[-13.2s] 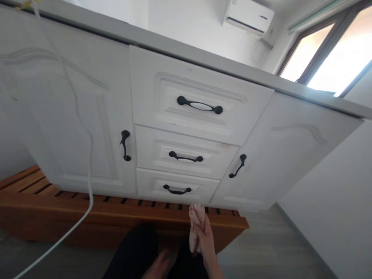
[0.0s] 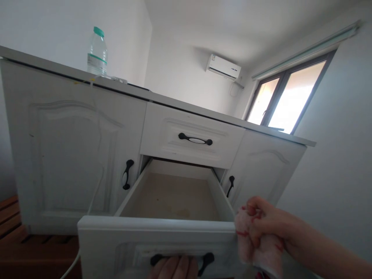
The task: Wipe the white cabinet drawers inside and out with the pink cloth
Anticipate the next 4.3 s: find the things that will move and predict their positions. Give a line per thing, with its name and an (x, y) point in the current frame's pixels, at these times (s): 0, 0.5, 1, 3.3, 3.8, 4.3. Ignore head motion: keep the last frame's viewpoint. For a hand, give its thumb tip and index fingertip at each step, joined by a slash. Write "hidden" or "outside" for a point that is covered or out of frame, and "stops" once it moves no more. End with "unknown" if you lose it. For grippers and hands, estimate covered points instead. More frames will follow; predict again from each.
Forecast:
pink cloth: (257, 243) (280, 216) (237, 215) (212, 188) (190, 179) (145, 179)
white drawer with black handle: hidden hidden (180, 193) (181, 179) stops
right hand: (253, 230)/(251, 229) (287, 222)/(279, 214) (246, 218)/(239, 201) (212, 192)/(205, 184) (194, 181)/(186, 175) (140, 182)/(137, 177)

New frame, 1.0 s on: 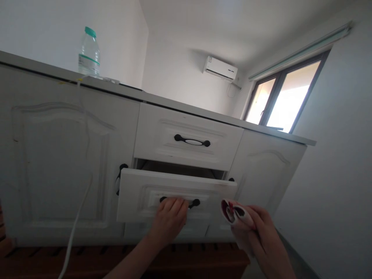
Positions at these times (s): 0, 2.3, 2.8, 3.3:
pink cloth: (238, 221) (211, 191) (188, 182) (140, 183)
white drawer with black handle: (177, 198) (178, 182) stops
right hand: (248, 224)/(240, 205) (212, 195)/(204, 187) (192, 184)/(183, 178) (134, 187)/(132, 181)

